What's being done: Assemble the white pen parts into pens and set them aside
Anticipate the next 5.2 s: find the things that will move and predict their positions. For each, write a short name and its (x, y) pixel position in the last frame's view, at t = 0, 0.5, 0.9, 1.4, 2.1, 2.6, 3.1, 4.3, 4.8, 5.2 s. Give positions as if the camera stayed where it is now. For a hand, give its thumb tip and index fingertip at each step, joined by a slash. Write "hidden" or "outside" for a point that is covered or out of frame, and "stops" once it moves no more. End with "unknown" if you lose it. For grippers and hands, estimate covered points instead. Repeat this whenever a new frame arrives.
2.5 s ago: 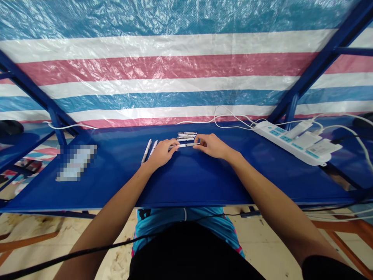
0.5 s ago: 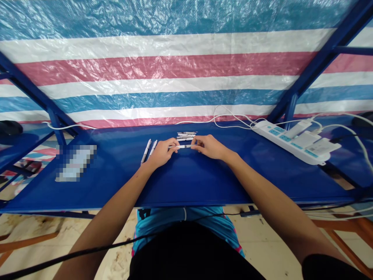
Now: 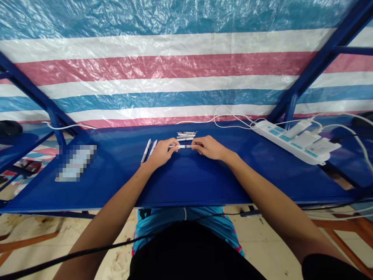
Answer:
right hand: (190, 147)/(193, 152) (192, 145)/(196, 155) (190, 146)/(189, 145) (190, 144)/(195, 155) (190, 145)/(195, 154) (189, 144)/(194, 152) (190, 146)/(193, 149) (189, 145)/(190, 148) (188, 145)/(193, 152) (188, 149)/(191, 151)

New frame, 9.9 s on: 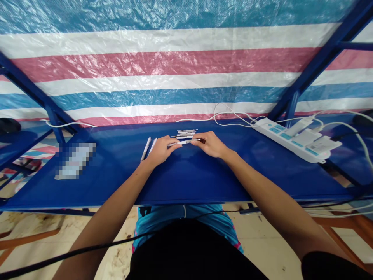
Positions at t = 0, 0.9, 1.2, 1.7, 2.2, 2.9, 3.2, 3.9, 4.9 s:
white pen: (183, 142) (173, 135) (156, 135) (149, 139) stops
left hand: (182, 143)/(181, 146) (170, 128)/(168, 132) (143, 115)/(147, 127) (133, 115)/(138, 135) (135, 118)/(137, 137) (133, 119)/(137, 136) (136, 124)/(137, 136) (137, 125)/(137, 136) (138, 121)/(139, 136)
right hand: (188, 141)/(192, 147) (184, 143)/(186, 147) (185, 141)/(186, 145) (186, 146)/(187, 151) (186, 149)/(187, 154) stops

